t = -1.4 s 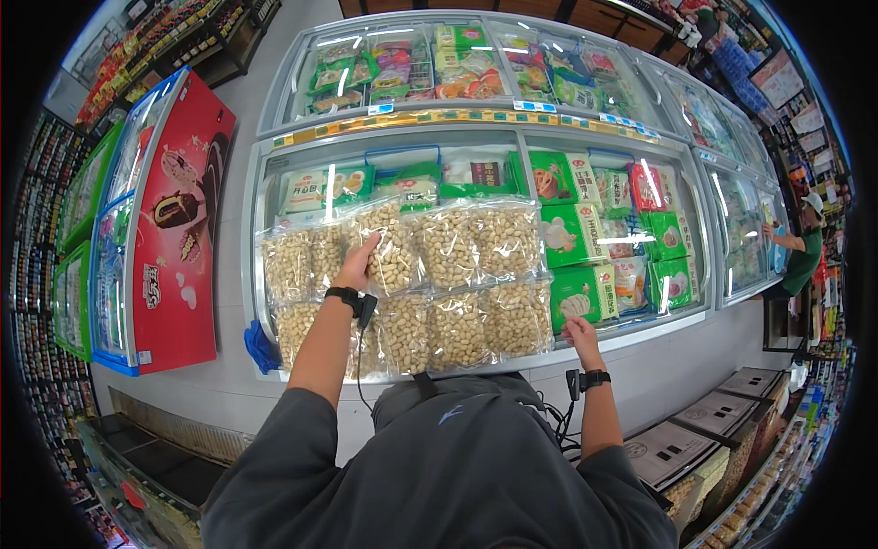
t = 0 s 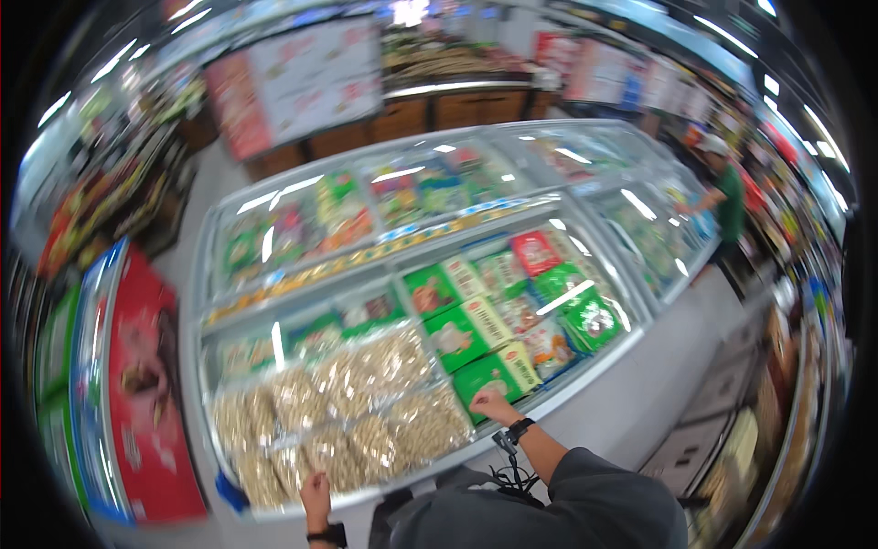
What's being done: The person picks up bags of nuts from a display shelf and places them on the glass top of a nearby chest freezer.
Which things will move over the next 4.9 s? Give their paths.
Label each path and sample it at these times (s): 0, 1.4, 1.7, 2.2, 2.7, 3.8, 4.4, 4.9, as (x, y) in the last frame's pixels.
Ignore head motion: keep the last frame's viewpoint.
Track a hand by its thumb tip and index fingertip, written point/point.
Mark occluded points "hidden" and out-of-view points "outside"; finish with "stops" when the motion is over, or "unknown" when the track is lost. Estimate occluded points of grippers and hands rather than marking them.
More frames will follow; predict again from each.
clear bag of pale nuts: hidden hidden outside outside outside outside (720, 523) (736, 491)
left hand: (323, 481)/(322, 476) (422, 531)/(422, 529) (519, 509)/(522, 510) (635, 481)/(636, 485) (679, 456)/(680, 459) (724, 464)/(721, 465) (722, 509)/(718, 511) (734, 485)/(724, 491)
right hand: (472, 406)/(471, 406) (606, 522)/(600, 517) (644, 544)/(644, 537) outside outside (681, 548)/outside (707, 527)/(703, 528) outside

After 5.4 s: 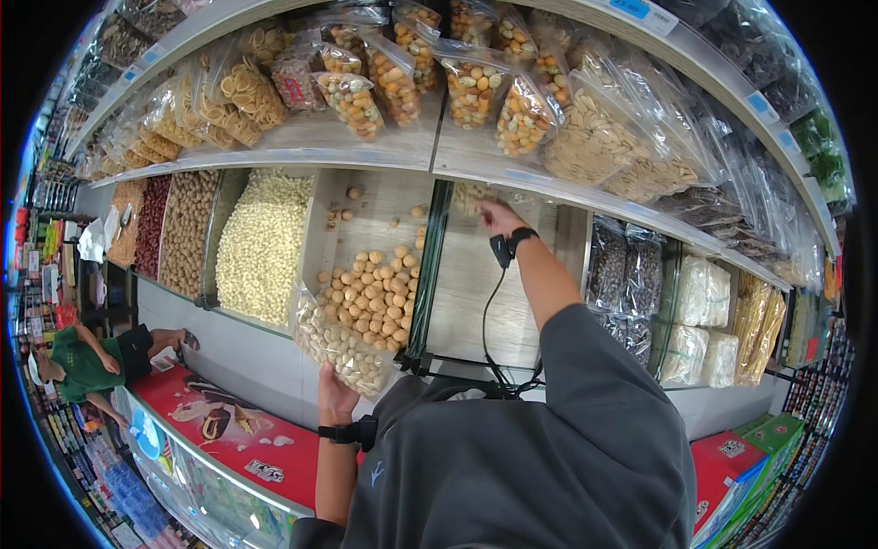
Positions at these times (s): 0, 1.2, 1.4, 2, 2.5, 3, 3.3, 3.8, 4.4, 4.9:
clear bag of pale nuts: (339, 349) (330, 362) (321, 380) (322, 384) (336, 378) (325, 420) (320, 442) (456, 468) (595, 487) (639, 458)
clear bag of pale nuts: (473, 200) (377, 334) (361, 347) (367, 359) (365, 371) hidden hidden hidden hidden (654, 472)
clear bag of pale nuts: hidden hidden hidden (561, 200) (492, 297) (344, 405) (338, 450) (514, 490) (646, 540) outside
left hand: (328, 363)/(343, 337) (312, 357)/(348, 331) (312, 369)/(342, 347) (325, 365)/(348, 352) (310, 377)/(347, 352) (312, 420)/(342, 399) (310, 445)/(337, 421) (442, 477)/(462, 443) (574, 481)/(587, 470) (642, 451)/(639, 442)
right hand: (478, 201)/(480, 204) (552, 198)/(550, 194) (548, 204)/(553, 194) (577, 191)/(568, 193) (519, 336)/(523, 313) (382, 447)/(387, 423) (374, 498)/(376, 467) (493, 523)/(519, 483) outside/(634, 539) outside

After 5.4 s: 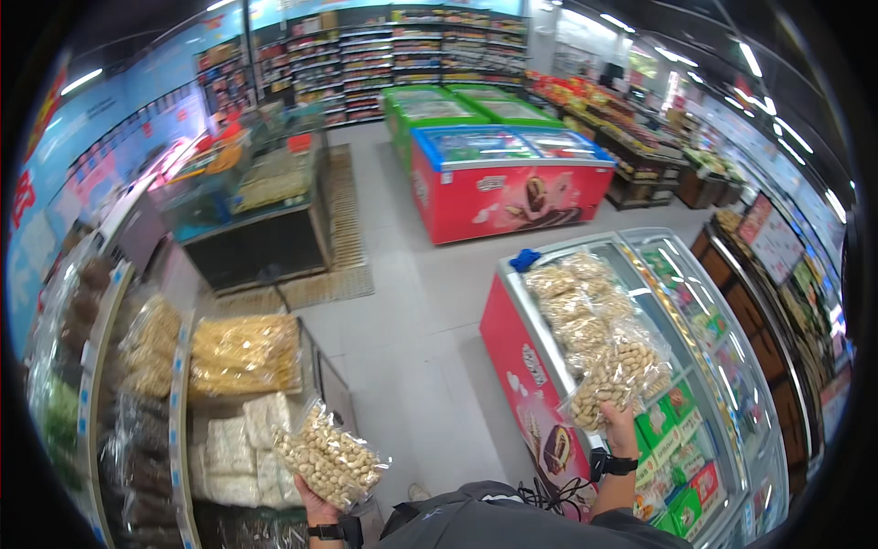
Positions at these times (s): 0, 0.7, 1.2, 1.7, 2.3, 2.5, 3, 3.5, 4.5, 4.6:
clear bag of pale nuts: (324, 464) (379, 380) (493, 309) (502, 281) (524, 273) (545, 290) (560, 297) (576, 335) (601, 363) (601, 363)
clear bag of pale nuts: (343, 442) (376, 393) (461, 345) (477, 328) (503, 296) (513, 310) (536, 344) stops
clear bag of pale nuts: (612, 382) (629, 409) (629, 381) (599, 294) stops
left hand: (292, 476)/(317, 450) (362, 375)/(387, 370) (491, 295)/(499, 304) (501, 266)/(509, 279) (519, 255)/(523, 267) (546, 277)/(548, 286) (562, 287)/(561, 288) (578, 322)/(577, 317) (598, 339)/(603, 340) (595, 340)/(602, 343)
right hand: (602, 406)/(610, 382) (627, 414)/(621, 410) (623, 384)/(616, 385) (593, 295)/(587, 307) (592, 309)/(597, 317) (595, 315)/(594, 322) (611, 354)/(607, 358) (621, 362)/(619, 365) (626, 456)/(627, 463) (625, 456)/(625, 463)

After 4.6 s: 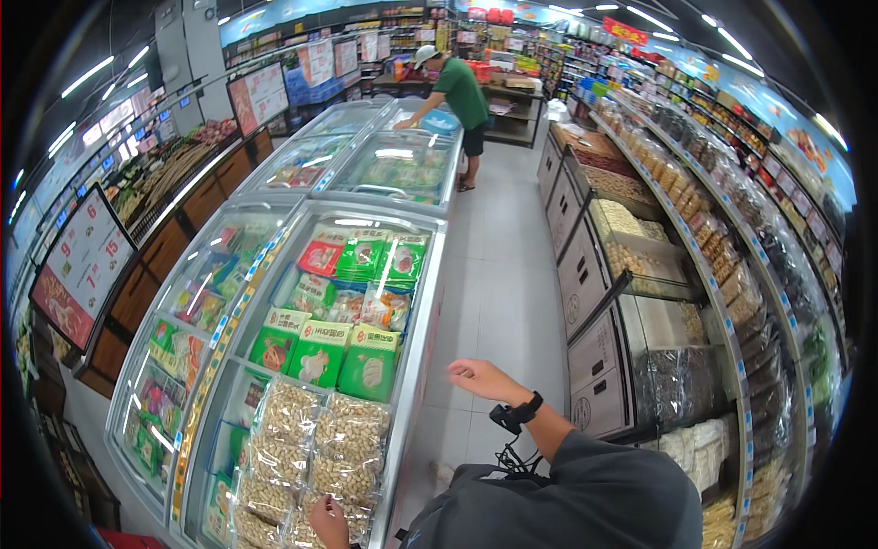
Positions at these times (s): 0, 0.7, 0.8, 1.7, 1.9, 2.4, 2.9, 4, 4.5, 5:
clear bag of pale nuts: hidden hidden hidden (696, 329) (696, 329) (696, 329) (696, 329) (681, 338) (660, 262) (635, 238)
left hand: (336, 506)/(327, 496) (439, 491)/(440, 484) (459, 477)/(460, 471) (580, 345)/(580, 343) (581, 323)/(577, 320) (591, 274)/(588, 274) (602, 258)/(601, 258) (627, 246)/(627, 247) (647, 258)/(644, 267) (629, 242)/(629, 250)

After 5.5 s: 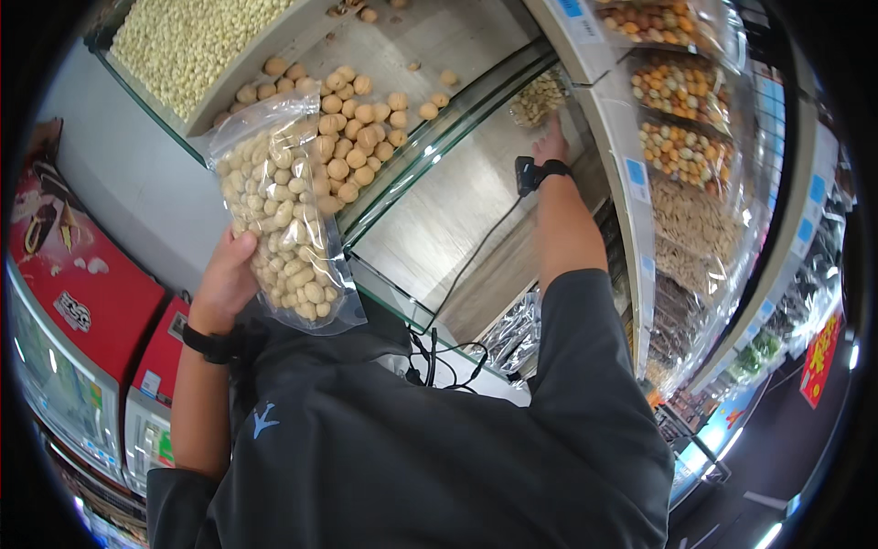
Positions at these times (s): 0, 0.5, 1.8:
clear bag of pale nuts: (281, 213) (319, 202) (311, 397)
clear bag of pale nuts: (538, 99) (541, 108) (422, 434)
left hand: (248, 234)/(276, 202) (292, 242)/(304, 206) (281, 383)/(305, 343)
right hand: (552, 114)/(546, 123) (556, 103)/(548, 105) (409, 428)/(436, 409)

